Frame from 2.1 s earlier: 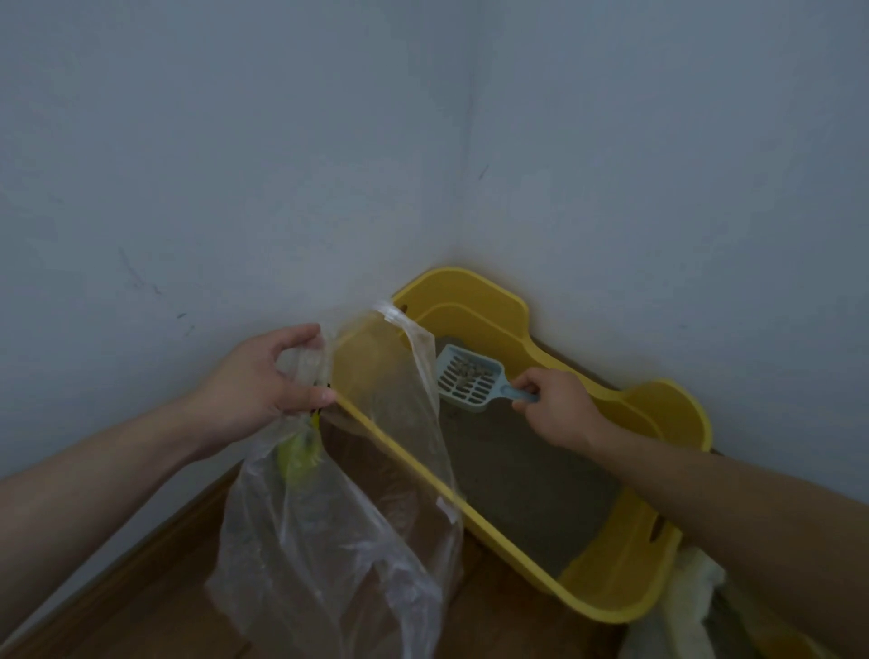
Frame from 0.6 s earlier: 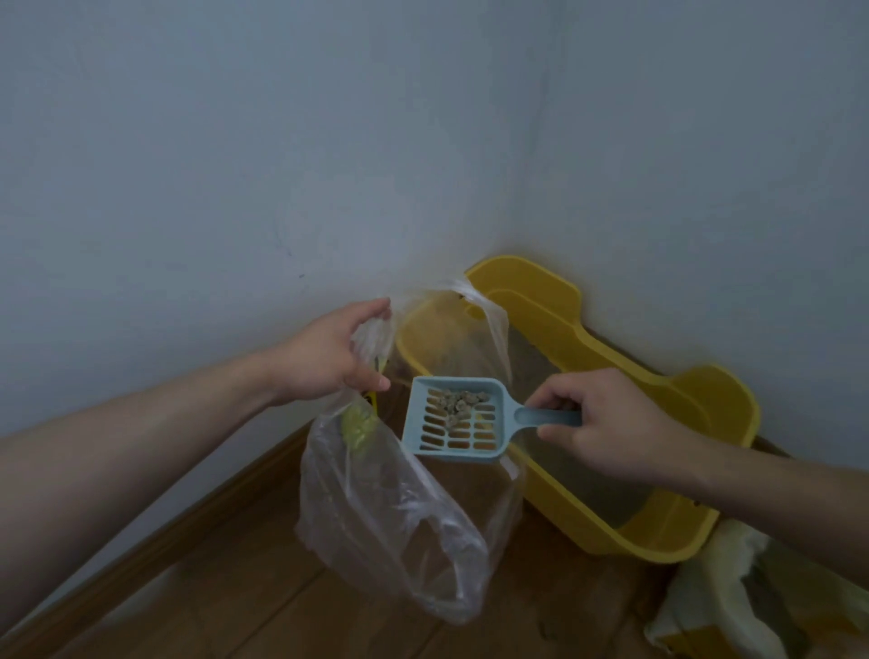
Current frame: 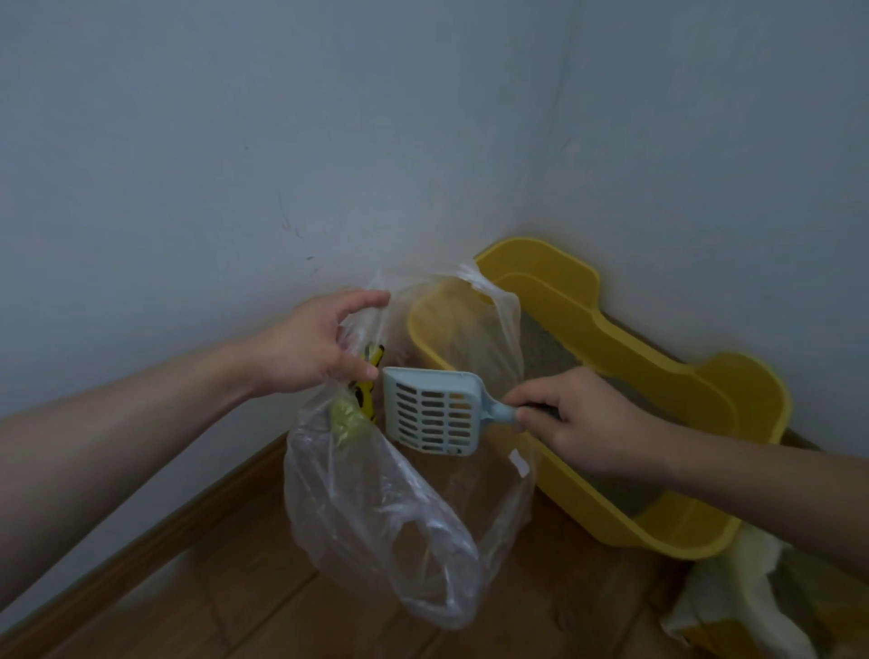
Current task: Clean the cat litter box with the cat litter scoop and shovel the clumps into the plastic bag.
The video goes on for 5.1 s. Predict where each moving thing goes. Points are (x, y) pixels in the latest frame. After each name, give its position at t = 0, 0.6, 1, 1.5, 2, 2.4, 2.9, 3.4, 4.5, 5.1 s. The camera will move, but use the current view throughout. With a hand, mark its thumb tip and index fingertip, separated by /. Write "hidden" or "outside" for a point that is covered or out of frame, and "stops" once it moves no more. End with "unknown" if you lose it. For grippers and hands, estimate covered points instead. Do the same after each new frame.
light blue litter scoop: (451, 412) (453, 405) (479, 404) (463, 394) (454, 387) (478, 379) (542, 353) (585, 371) (518, 363) (516, 360)
clear plastic bag with yellow print: (401, 469) (403, 450) (404, 450) (413, 454) (411, 449) (420, 448) (422, 435) (418, 427) (422, 418) (420, 418)
left hand: (374, 372)/(391, 295) (365, 366)/(380, 292) (369, 366)/(379, 291) (376, 369)/(385, 292) (370, 366)/(377, 290) (394, 370)/(401, 293) (394, 365)/(399, 291) (402, 360)/(404, 289) (408, 366)/(404, 294) (394, 362)/(395, 296)
right hand: (512, 407)/(496, 412) (518, 404)/(509, 406) (542, 415)/(526, 388) (531, 399)/(524, 425) (523, 397)/(512, 416) (544, 414)/(538, 381) (604, 392)/(606, 376) (635, 400)/(639, 392) (537, 379)/(537, 386) (536, 376)/(534, 371)

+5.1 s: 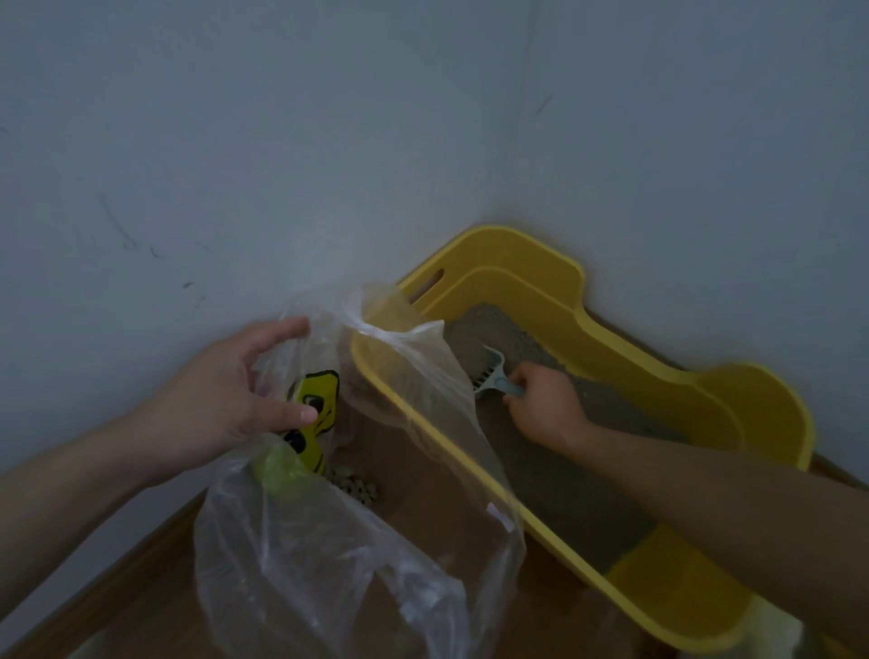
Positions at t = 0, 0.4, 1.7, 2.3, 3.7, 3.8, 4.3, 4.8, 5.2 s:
light blue litter scoop: (489, 374) (512, 367) (573, 410) (540, 440) (385, 465) (386, 460) (386, 454) (413, 436) (499, 292)
clear plastic bag with yellow print: (356, 492) (365, 491) (391, 493) (384, 497) (336, 564) (334, 564) (348, 527) (350, 528) (373, 514)
left hand: (314, 426)/(323, 323) (341, 418)/(332, 311) (369, 399)/(353, 299) (370, 407)/(360, 299) (250, 517)/(310, 356) (250, 513)/(311, 354) (264, 487)/(311, 333) (271, 470)/(307, 331) (314, 447)/(345, 330)
right hand: (512, 392)/(510, 386) (544, 393)/(544, 382) (628, 452)/(633, 438) (621, 487)/(621, 469) (464, 471)/(460, 503) (468, 467)/(462, 498) (471, 484)/(451, 469) (506, 489)/(494, 456) (555, 373)/(560, 347)

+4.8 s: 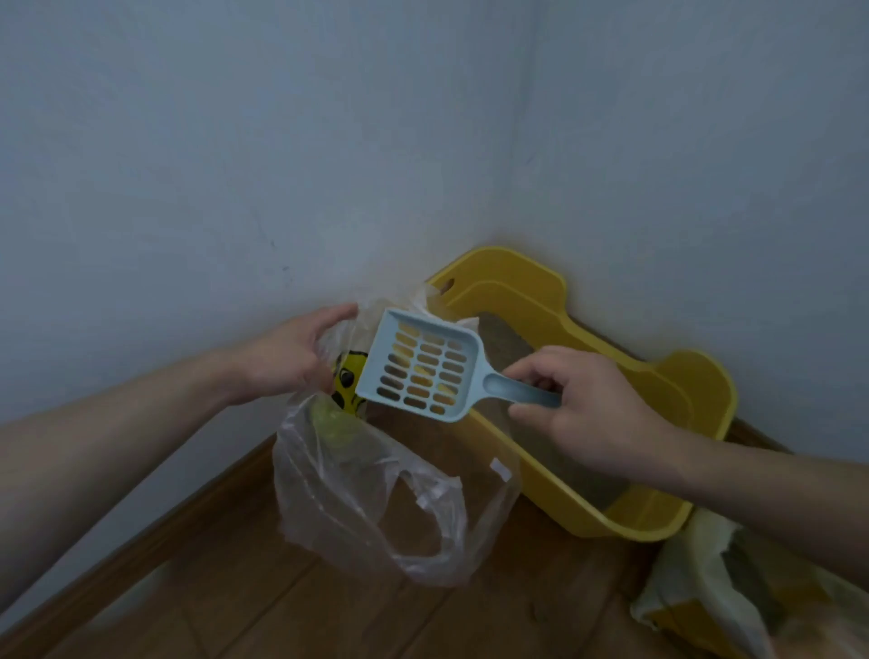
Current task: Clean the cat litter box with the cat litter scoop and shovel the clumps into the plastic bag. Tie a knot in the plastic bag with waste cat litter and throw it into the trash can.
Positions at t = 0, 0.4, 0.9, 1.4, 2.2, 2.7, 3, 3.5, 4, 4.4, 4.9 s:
light blue litter scoop: (441, 371) (501, 277) (489, 332) (478, 358) (472, 368) stops
clear plastic bag with yellow print: (390, 451) (405, 446) (403, 453) (402, 442) (393, 458) (401, 469) (399, 478) (395, 451) (358, 464) (331, 452) (281, 470)
left hand: (339, 397)/(359, 310) (364, 390)/(385, 312) (354, 411)/(390, 328) (351, 406)/(378, 328) (342, 414)/(373, 327) (352, 417)/(373, 325) (353, 410)/(360, 320) (450, 629)/(470, 527) (368, 421)/(361, 422) (309, 342)/(320, 326) (317, 308)/(350, 288)
right hand: (505, 407)/(497, 383) (540, 334)/(542, 316) (510, 360)/(513, 355) (494, 391)/(498, 398) (498, 341)/(502, 335) (439, 355)/(452, 332) (440, 355)/(454, 359) (418, 346)/(438, 350) (409, 377)/(430, 384) (351, 334)/(333, 332) (249, 370)/(263, 319)

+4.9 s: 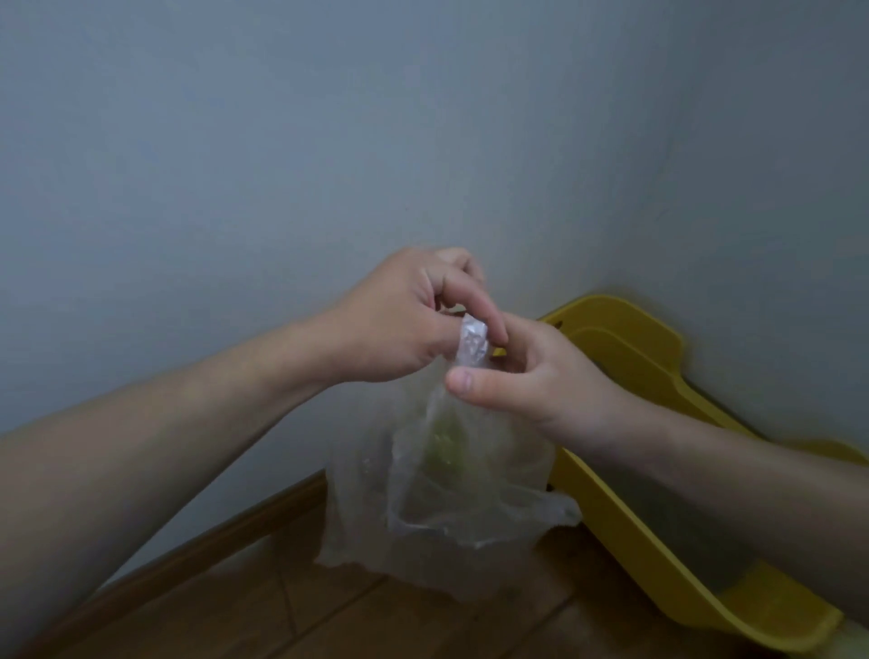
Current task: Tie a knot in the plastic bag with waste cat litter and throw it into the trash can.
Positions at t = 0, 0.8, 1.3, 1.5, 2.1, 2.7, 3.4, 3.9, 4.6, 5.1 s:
clear plastic bag with yellow print: (441, 476) (471, 477) (452, 486) (452, 470) (449, 468) (452, 463) (461, 445) (459, 440) (436, 424) (454, 430)
left hand: (485, 342)/(519, 329) (506, 409)/(450, 387) (499, 379)/(458, 379) (492, 367)/(492, 354) (472, 370)/(484, 381) (467, 383)/(477, 364) (446, 304)/(440, 318) (483, 267)/(474, 248) (360, 344)/(354, 355) (316, 360)/(308, 383)
right hand: (434, 387)/(433, 343) (469, 358)/(491, 354) (487, 358)/(509, 337) (481, 367)/(477, 375) (487, 368)/(498, 382) (489, 362)/(500, 390) (519, 299)/(539, 327) (502, 245)/(530, 279) (552, 345)/(580, 372) (622, 352)/(636, 368)

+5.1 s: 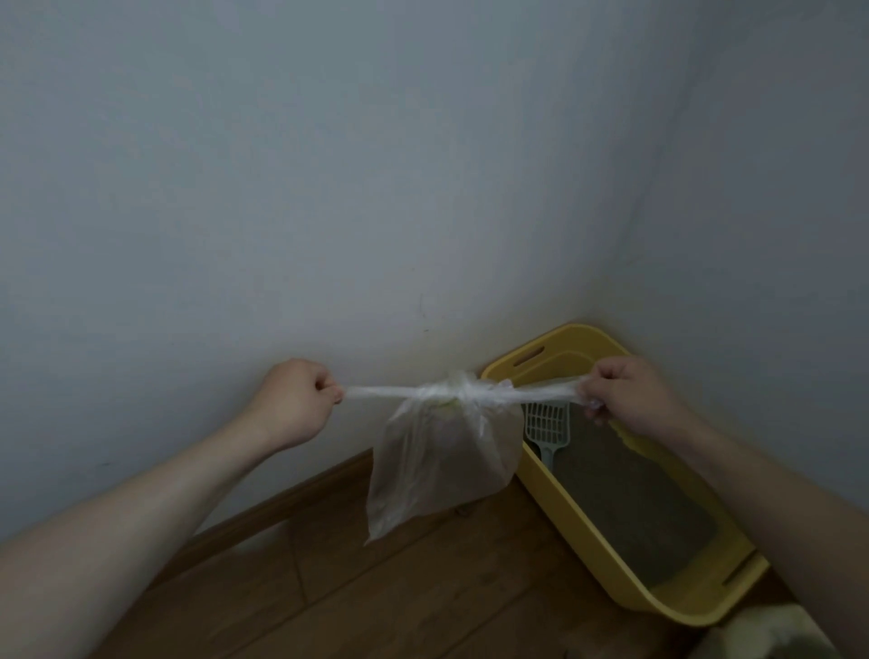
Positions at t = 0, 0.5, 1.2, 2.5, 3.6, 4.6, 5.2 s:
clear plastic bag with yellow print: (445, 446) (441, 441) (463, 491) (446, 485) outside hidden hidden
left hand: (338, 384)/(331, 403) (409, 360)/(417, 356) (485, 375)/(495, 380) (481, 388)/(467, 385) (334, 137)/(265, 45) unknown
right hand: (582, 388)/(590, 404) (524, 343)/(519, 350) (486, 350)/(510, 379) (465, 395)/(467, 357) outside unknown

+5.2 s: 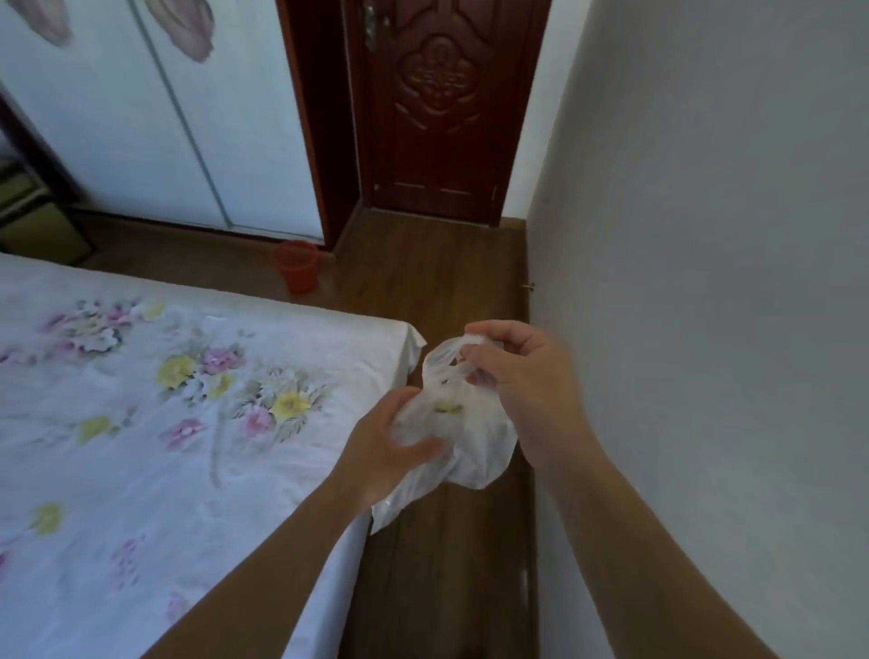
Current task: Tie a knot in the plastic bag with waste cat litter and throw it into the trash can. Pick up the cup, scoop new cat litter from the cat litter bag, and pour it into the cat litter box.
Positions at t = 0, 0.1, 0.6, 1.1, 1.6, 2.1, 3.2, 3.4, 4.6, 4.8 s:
clear plastic bag with yellow print: (452, 428) (444, 383) (403, 224) (367, 161) (313, 157) (284, 197) (295, 253) stops
left hand: (444, 439)/(427, 392) (436, 387)/(418, 345) (395, 205)/(381, 184) (367, 136)/(352, 126) (307, 128)/(292, 127) (277, 167)/(267, 172) (271, 188)/(262, 194) (253, 159)/(243, 165) (329, 80)/(324, 94) (381, 90)/(381, 106)
right hand: (467, 342)/(463, 329) (453, 283)/(450, 270) (394, 127)/(390, 106) (359, 78)/(350, 66) (296, 81)/(291, 72) (265, 144)/(262, 143) (275, 178)/(272, 181) (265, 147)/(264, 151) (293, 65)/(273, 72) (336, 78)/(318, 86)

